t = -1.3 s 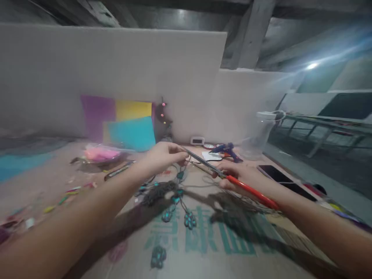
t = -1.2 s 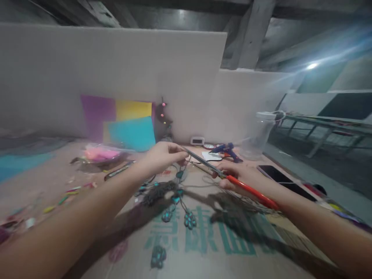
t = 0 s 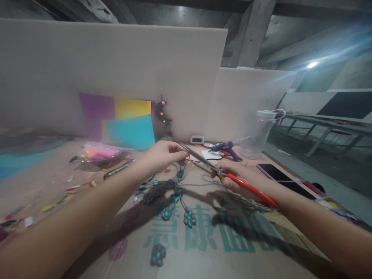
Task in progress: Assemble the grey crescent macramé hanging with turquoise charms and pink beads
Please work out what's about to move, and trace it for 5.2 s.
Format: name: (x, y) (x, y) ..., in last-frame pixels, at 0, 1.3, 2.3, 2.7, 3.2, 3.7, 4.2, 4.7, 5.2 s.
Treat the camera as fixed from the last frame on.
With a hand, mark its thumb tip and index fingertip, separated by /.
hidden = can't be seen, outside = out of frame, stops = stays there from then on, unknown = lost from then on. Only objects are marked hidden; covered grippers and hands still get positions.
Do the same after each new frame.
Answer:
red-handled scissors: (227, 176) (245, 177) stops
grey and turquoise paw charm: (158, 254) (158, 254) (157, 254) (177, 219) (194, 178) (205, 177) (199, 178) (197, 174) (199, 173)
turquoise heart charm on grey cord: (180, 174) (188, 174) (203, 213) stops
long grey yarn: (203, 183) (209, 183) (209, 183) (220, 177) (205, 175) (212, 179) (205, 179) (207, 173) (219, 171)
left hand: (189, 155)/(187, 160) (199, 154)/(194, 160) (165, 238)/(170, 225) (172, 224)/(178, 223) (190, 178)/(189, 178) (203, 174)/(203, 176) (198, 178)/(195, 181) (201, 175)/(193, 179) (200, 174)/(194, 178)
right hand: (218, 179)/(215, 178) (228, 159)/(226, 161) (211, 183)/(211, 181) (233, 174)/(236, 175) (207, 173)/(205, 176) (207, 178)/(207, 181) (206, 181)/(201, 176) (210, 172)/(207, 173) (227, 149)/(223, 147)

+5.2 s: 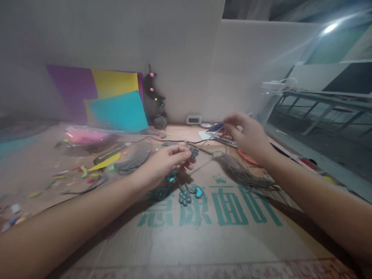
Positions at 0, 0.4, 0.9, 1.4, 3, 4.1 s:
blue hot glue gun: (217, 128) (217, 128) (217, 128) (217, 128) (217, 128) (245, 114)
long grey yarn: (216, 150) (213, 155) (207, 164) (203, 156) (212, 163) (212, 163)
left hand: (195, 154)/(189, 159) (195, 153)/(190, 160) (194, 153)/(190, 157) (198, 157)/(194, 162) (194, 155)/(192, 163) (189, 153)/(188, 151)
right hand: (226, 126)/(222, 125) (212, 139)/(205, 130) (210, 158)/(206, 160) (200, 154)/(200, 158) (239, 139)/(247, 142) (233, 123)/(234, 126)

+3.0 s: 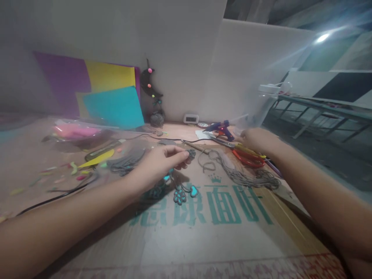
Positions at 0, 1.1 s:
blue hot glue gun: (220, 127) (237, 116)
left hand: (190, 153)/(188, 162) (185, 152)/(184, 150)
right hand: (234, 140)/(242, 142) (230, 123)/(231, 126)

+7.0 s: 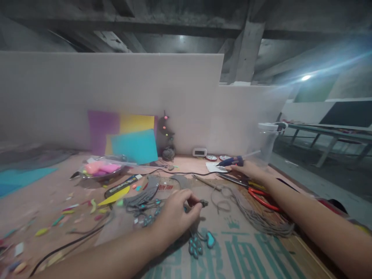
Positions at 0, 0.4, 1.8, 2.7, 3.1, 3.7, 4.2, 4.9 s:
grey and turquoise paw charm: (203, 203) (198, 195) (204, 201) (202, 198) (207, 207) (208, 208) (207, 207) (208, 211)
long grey yarn: (223, 201) (223, 201) (212, 201) (213, 202) (213, 205) (212, 204) (214, 199) (214, 205)
left hand: (198, 205)/(197, 207) (195, 197)/(194, 199) (204, 202)/(198, 204) (202, 199)/(197, 202) (206, 208)/(203, 214) (207, 210)/(203, 212) (205, 208)/(200, 210) (207, 214)/(202, 215)
right hand: (230, 166)/(234, 169) (239, 169)/(243, 166) (213, 196)/(208, 195) (218, 203)/(213, 209) (215, 207)/(212, 209) (210, 201)/(209, 205) (217, 195)/(213, 197) (223, 207)/(216, 211)

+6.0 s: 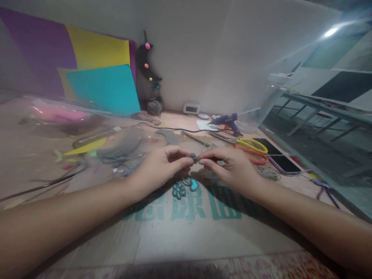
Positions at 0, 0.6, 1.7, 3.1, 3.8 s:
long grey yarn: (203, 157) (205, 159) (203, 159) (209, 159) (205, 175)
left hand: (194, 160)/(191, 161) (192, 157)/(190, 147) (195, 162)/(195, 161) (194, 164)/(191, 164) (193, 165)/(192, 166)
right hand: (202, 159)/(198, 162) (207, 158)/(204, 159) (207, 162)/(202, 162) (211, 156)/(212, 142) (198, 136)/(197, 136)

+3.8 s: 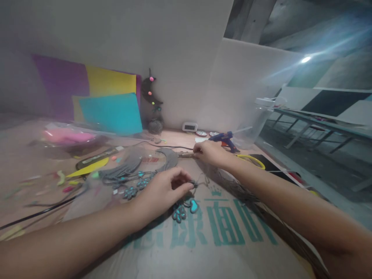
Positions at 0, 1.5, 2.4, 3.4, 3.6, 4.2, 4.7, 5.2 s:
wooden-handled craft tool: (189, 155) (235, 172) (239, 174) (236, 175) (234, 175) (232, 175) (240, 171) (232, 174)
right hand: (196, 154)/(195, 154) (226, 169)/(226, 175) (226, 179)/(226, 178) (222, 181)/(222, 177) (222, 180)/(222, 177) (221, 180)/(221, 178) (226, 175)/(224, 176) (219, 179)/(219, 176)

